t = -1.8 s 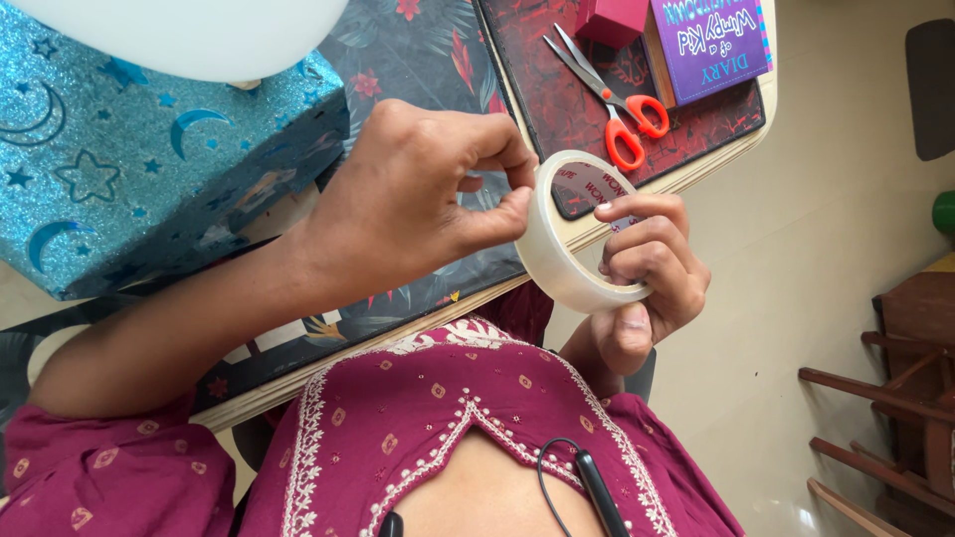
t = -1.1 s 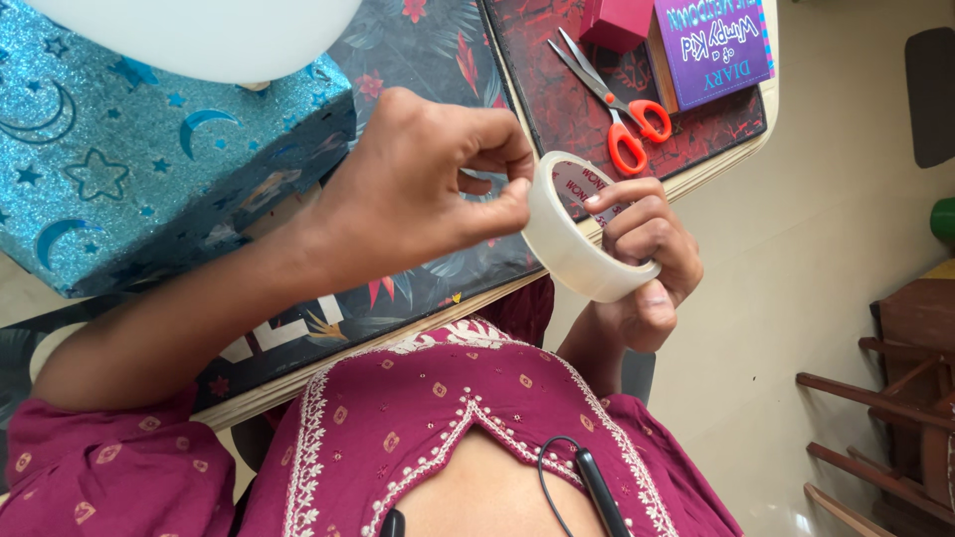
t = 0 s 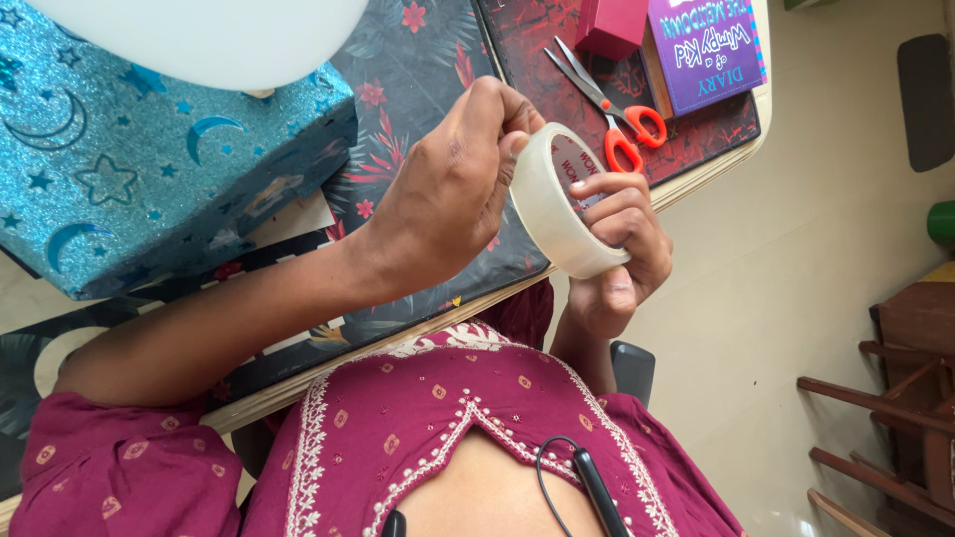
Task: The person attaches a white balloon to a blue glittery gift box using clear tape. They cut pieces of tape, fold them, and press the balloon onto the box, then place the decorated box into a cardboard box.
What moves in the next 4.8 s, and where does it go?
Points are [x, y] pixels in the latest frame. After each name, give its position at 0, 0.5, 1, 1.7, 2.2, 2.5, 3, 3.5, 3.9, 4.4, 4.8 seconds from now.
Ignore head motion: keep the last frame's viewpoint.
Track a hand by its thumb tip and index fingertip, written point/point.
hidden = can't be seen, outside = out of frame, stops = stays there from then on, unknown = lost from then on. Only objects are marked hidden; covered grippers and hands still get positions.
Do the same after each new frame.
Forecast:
clear tape roll: [571, 200] [568, 206] [534, 198] [495, 189] [495, 193] [489, 198] [495, 211] [499, 208] [497, 218] stops
orange-handled scissors: [609, 109] [609, 109] [609, 109] [609, 109] [609, 109] [609, 109] [605, 112] [622, 194] [616, 209] [596, 199] [587, 198]
left hand: [523, 136]/[513, 123] [484, 138]/[498, 121] [496, 172]/[507, 154] [535, 218]/[538, 84] [517, 215]/[519, 154] [511, 220]/[534, 172] [506, 223]/[533, 162] [511, 218]/[538, 153] [508, 227]/[537, 168] stops
right hand: [608, 267]/[585, 242] [629, 260]/[587, 242] [531, 218]/[554, 190] [528, 153]/[541, 127] [545, 150]/[546, 142] [537, 151]/[544, 125] [618, 154]/[636, 120] [642, 223]/[685, 179] [644, 263]/[678, 170] [608, 248]/[639, 165] [587, 252]/[634, 146]

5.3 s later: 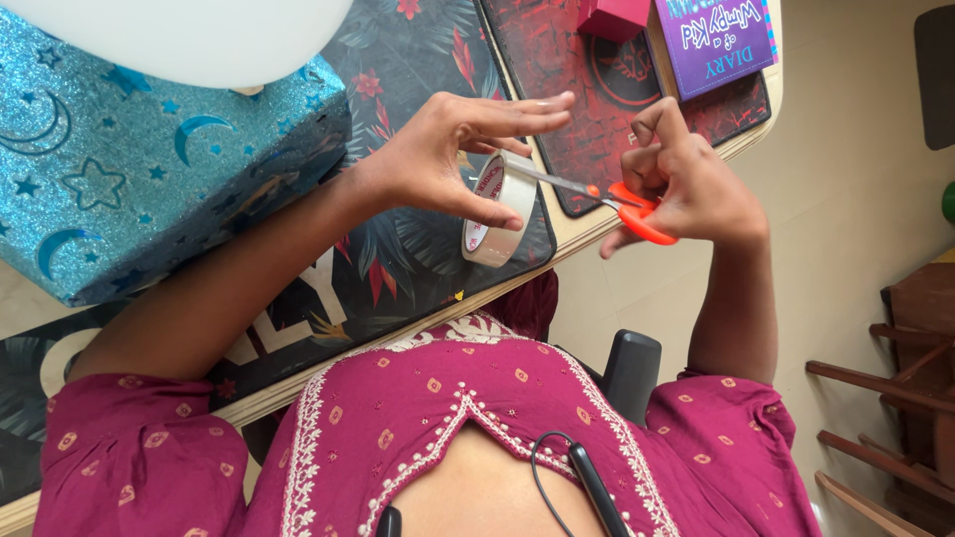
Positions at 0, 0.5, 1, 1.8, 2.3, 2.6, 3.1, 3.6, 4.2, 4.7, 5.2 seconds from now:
clear tape roll: [500, 209] [505, 176] [501, 94] [491, 124] stops
orange-handled scissors: [600, 194] [630, 131] [630, 105] [609, 144] stops
small piece of clear tape: [558, 110] [545, 69] [562, 82] [592, 106] [592, 101] [582, 119] [577, 144] [575, 136] [569, 121] [570, 125] [564, 121]
left hand: [507, 219]/[561, 119] [532, 186]/[560, 80] [576, 59]/[600, 24] [560, 167]/[574, 154] [548, 137]/[526, 108] [551, 149]/[566, 99] [556, 176]/[558, 142] [553, 151]/[555, 133] [537, 134]/[551, 111] [543, 133]/[558, 103] [535, 129]/[558, 93]
right hand: [607, 250]/[647, 147] [634, 159]/[668, 137] [645, 131]/[661, 102] [604, 122]/[598, 122] [643, 101]/[650, 85] [580, 132]/[639, 179] [567, 151]/[671, 32] [584, 143]/[587, 25] [553, 170]/[595, 130] [557, 118]/[580, 141] [567, 139]/[577, 145]

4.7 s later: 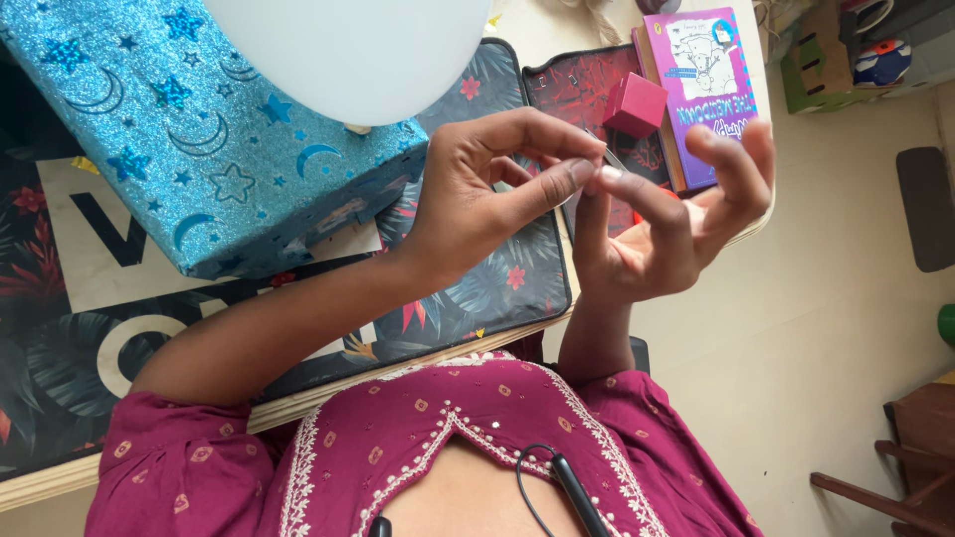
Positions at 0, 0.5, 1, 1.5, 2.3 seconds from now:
small piece of clear tape: [600, 169] [594, 167] [594, 156] [585, 173] [581, 158]
left hand: [580, 172]/[591, 152] [576, 168]/[590, 147] [571, 166]/[590, 138] [585, 181]/[588, 92] [572, 156]/[579, 74]
right hand: [590, 164]/[607, 181] [595, 181]/[603, 186] [580, 243]/[603, 174] [590, 208]/[667, 254] [599, 168]/[692, 222]

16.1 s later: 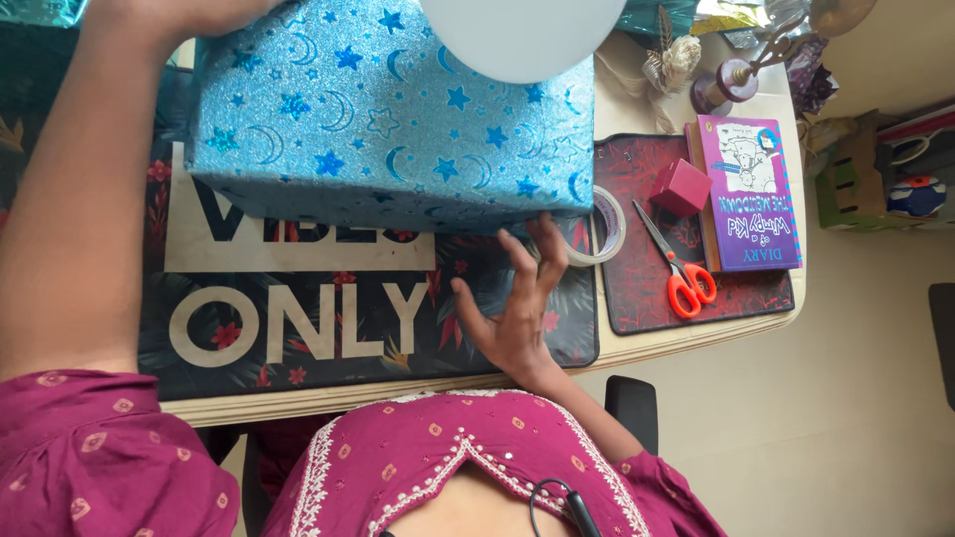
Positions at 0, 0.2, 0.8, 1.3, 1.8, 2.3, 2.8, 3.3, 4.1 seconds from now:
blue glittery gift box: [391, 107] [409, 124] [428, 181] [450, 207] [453, 226] [456, 239] [462, 229] [462, 229] [451, 242]
white balloon: [522, 18] [506, 2] outside [424, 6] [338, 54] [392, 82] [368, 66] [368, 66] [367, 86]
right hand: [464, 276]/[506, 232] [459, 270]/[516, 209] [559, 184]/[567, 137] [555, 182]/[542, 121] [542, 200]/[515, 148] [581, 210]/[518, 178] [614, 193]/[590, 117] [668, 164]/[656, 102] [562, 199]/[498, 187]

